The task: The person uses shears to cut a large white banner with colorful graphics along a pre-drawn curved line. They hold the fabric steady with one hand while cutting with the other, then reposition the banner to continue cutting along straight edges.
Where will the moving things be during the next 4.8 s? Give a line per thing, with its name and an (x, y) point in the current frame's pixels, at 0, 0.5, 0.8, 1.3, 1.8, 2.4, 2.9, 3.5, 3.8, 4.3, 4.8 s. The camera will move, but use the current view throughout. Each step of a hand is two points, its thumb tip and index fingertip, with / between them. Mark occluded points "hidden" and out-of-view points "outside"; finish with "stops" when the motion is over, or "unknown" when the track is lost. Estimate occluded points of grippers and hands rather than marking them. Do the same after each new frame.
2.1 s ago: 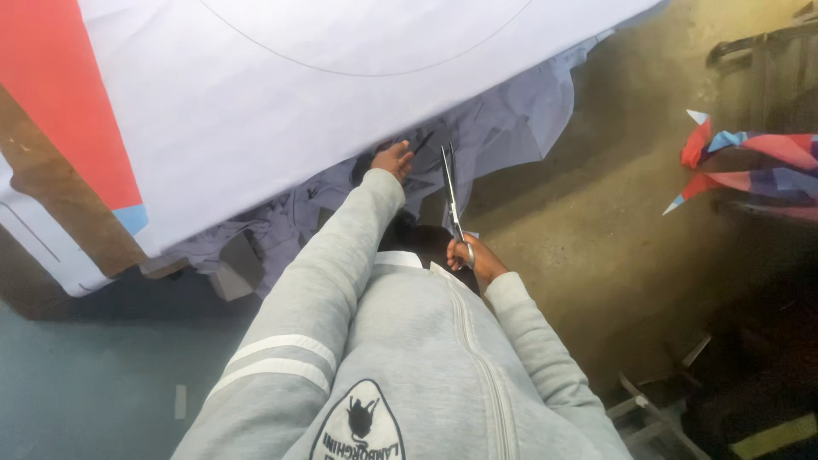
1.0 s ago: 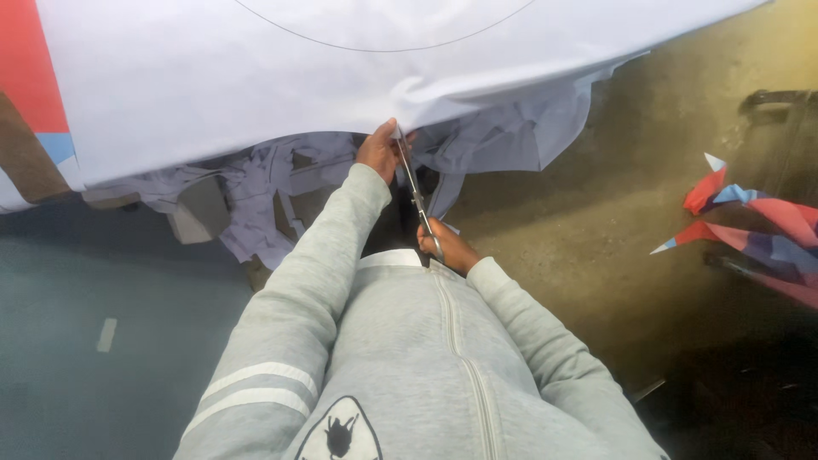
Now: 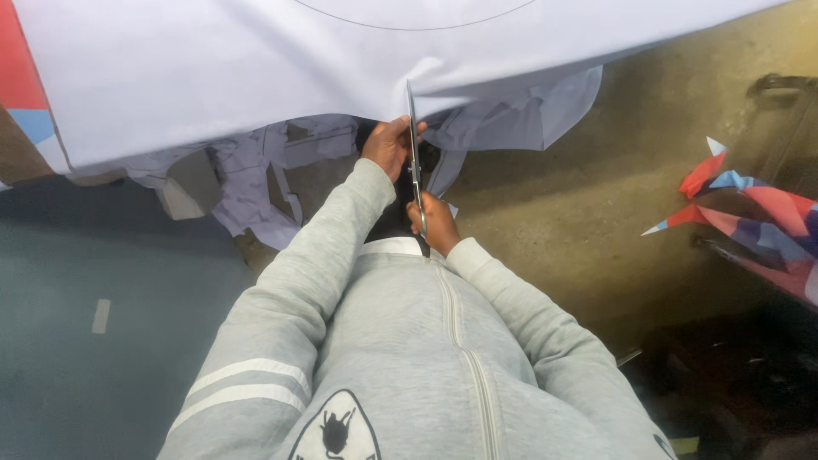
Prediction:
metal shears: (415, 166) (413, 144) (413, 144) (412, 134) (411, 131) (414, 130) (443, 95) (467, 57) (462, 51) (462, 49) (469, 48)
white banner with colorful logo: (396, 38) (396, 36) (397, 36) (400, 34) (404, 29) (418, 10) outside outside stops
white fabric offcut: hidden hidden hidden hidden hidden hidden (210, 71) (220, 87) (239, 94) (261, 91) (286, 87)
right hand: (409, 206)/(412, 212) (403, 184)/(407, 189) (403, 185)/(407, 192) (402, 176)/(406, 183) (401, 174)/(404, 179) (407, 174)/(408, 175) (454, 144)/(456, 143) (505, 92)/(513, 88) (499, 84)/(517, 78) (502, 76)/(513, 72) (507, 73)/(515, 66)

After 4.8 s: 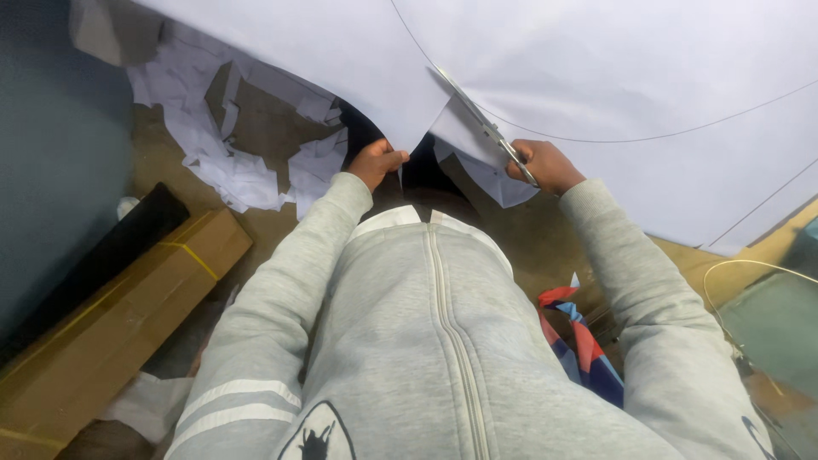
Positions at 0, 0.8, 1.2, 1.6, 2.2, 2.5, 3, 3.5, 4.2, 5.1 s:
metal shears: (491, 130) (488, 129) (475, 119) (474, 121) (459, 107) (443, 94) (436, 91) (422, 76) (403, 52) (366, 5)
white fabric offcut: (326, 45) (339, 52) (341, 49) (338, 47) (337, 46) (333, 44) (329, 45) (329, 43) (322, 37) (301, 27)
left hand: (410, 155)/(400, 157) (411, 154)/(400, 155) (409, 155)/(399, 158) (408, 156)/(398, 159) (407, 158)/(396, 161) (405, 157)/(395, 160) (402, 158)/(391, 162) (399, 159)/(389, 162) (395, 162)/(384, 165) (377, 158)/(360, 166)
right hand: (505, 170)/(513, 169) (503, 170)/(510, 167) (488, 161)/(495, 159) (485, 162)/(493, 160) (465, 153)/(478, 153) (450, 144)/(465, 146) (442, 141)/(454, 145) (426, 129)/(434, 132) (406, 110)/(413, 114) (369, 68)/(375, 72)

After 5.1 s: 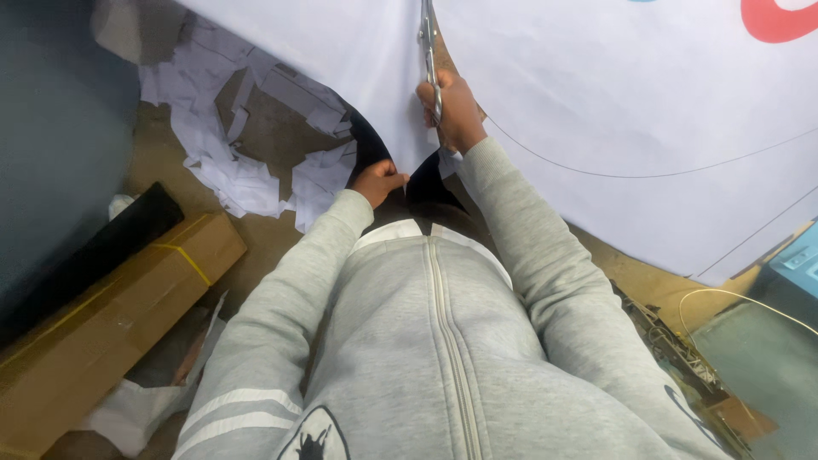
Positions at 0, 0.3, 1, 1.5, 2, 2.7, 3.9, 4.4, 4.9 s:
metal shears: (428, 38) (420, 27) outside outside outside outside outside outside outside
white fabric offcut: (351, 49) (331, 41) (296, 20) outside outside outside outside stops
left hand: (408, 176)/(391, 182) (397, 175)/(379, 181) (377, 173)/(360, 177) (357, 167)/(346, 172) (340, 161)/(336, 162) (256, 40)/(254, 44) outside outside outside
right hand: (423, 94)/(427, 99) (411, 82)/(415, 89) (401, 51)/(407, 56) (390, 10)/(401, 19) outside outside outside outside outside

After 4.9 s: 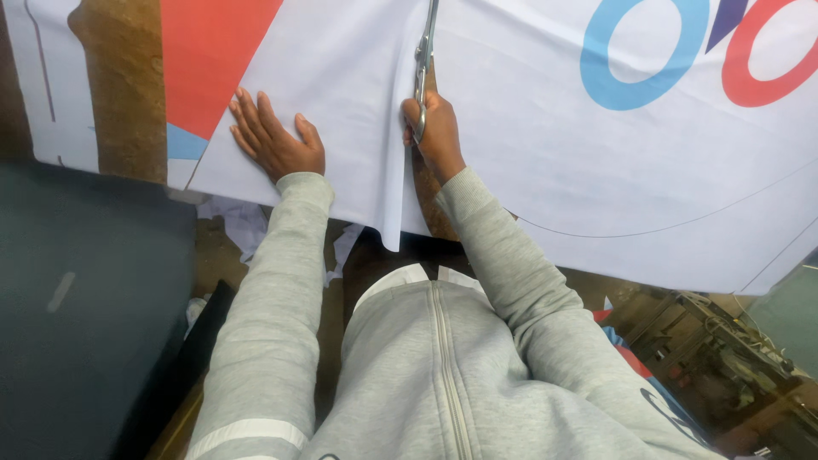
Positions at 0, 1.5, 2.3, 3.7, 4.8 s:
metal shears: (424, 55) outside outside outside outside
white fabric offcut: (332, 112) (331, 89) (337, 80) (344, 79) (347, 78)
right hand: (404, 109)/(408, 116) (405, 33)/(417, 43) outside outside outside

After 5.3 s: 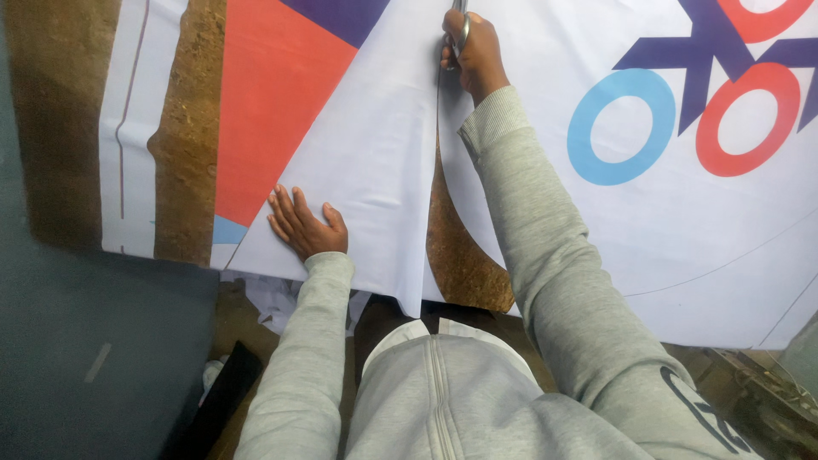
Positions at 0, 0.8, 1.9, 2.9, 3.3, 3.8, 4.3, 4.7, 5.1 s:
metal shears: (460, 15) (457, 13) (470, 330) (454, 416) (456, 391) (435, 374) (454, 358) (461, 327) (471, 300)
white banner with colorful logo: (639, 169) (639, 169) (639, 169) (639, 169) (520, 100) (496, 92) (496, 84) (486, 88) (484, 97)
white fabric offcut: (362, 160) (364, 154) (344, 169) (404, 336) stops
left hand: (323, 205)/(296, 189) (326, 201)/(298, 189) (287, 250)/(281, 249) (405, 269)/(407, 262) (465, 210)/(477, 198) (472, 201)/(471, 196) (475, 216)/(470, 208) (472, 231)/(468, 223) (471, 249)/(470, 242)
right hand: (447, 26)/(453, 31) (440, 35)/(446, 44) (449, 362)/(449, 365) (430, 417)/(427, 418) (422, 398)/(414, 399) (403, 382)/(396, 383) (418, 363)/(412, 362) (421, 334)/(413, 331) (447, 290)/(439, 288)

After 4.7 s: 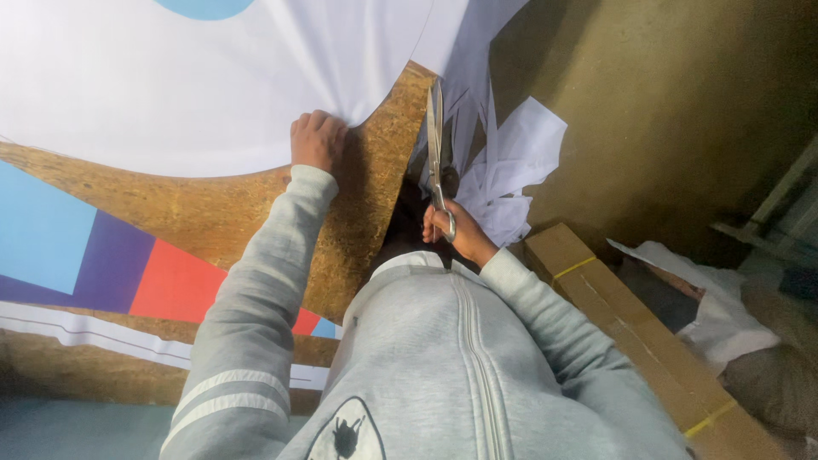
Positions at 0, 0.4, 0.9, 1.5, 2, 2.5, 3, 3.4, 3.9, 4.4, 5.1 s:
metal shears: (436, 166) (414, 144) (408, 110) (409, 109) (409, 108) (407, 111) (407, 113) (412, 107) (425, 87) (429, 86) (438, 64)
white banner with colorful logo: (217, 77) (223, 85) (222, 93) (222, 98) (222, 99) (222, 99) (221, 98) (215, 98) (212, 97) (210, 97) (205, 98)
right hand: (428, 215)/(425, 221) (394, 175)/(392, 182) (381, 146)/(382, 154) (384, 141)/(387, 152) (385, 136)/(388, 148) (383, 138)/(385, 152) (385, 141)/(388, 154) (387, 143)/(388, 151) (401, 120)/(404, 129) (404, 127)/(406, 135) (420, 102)/(427, 112)

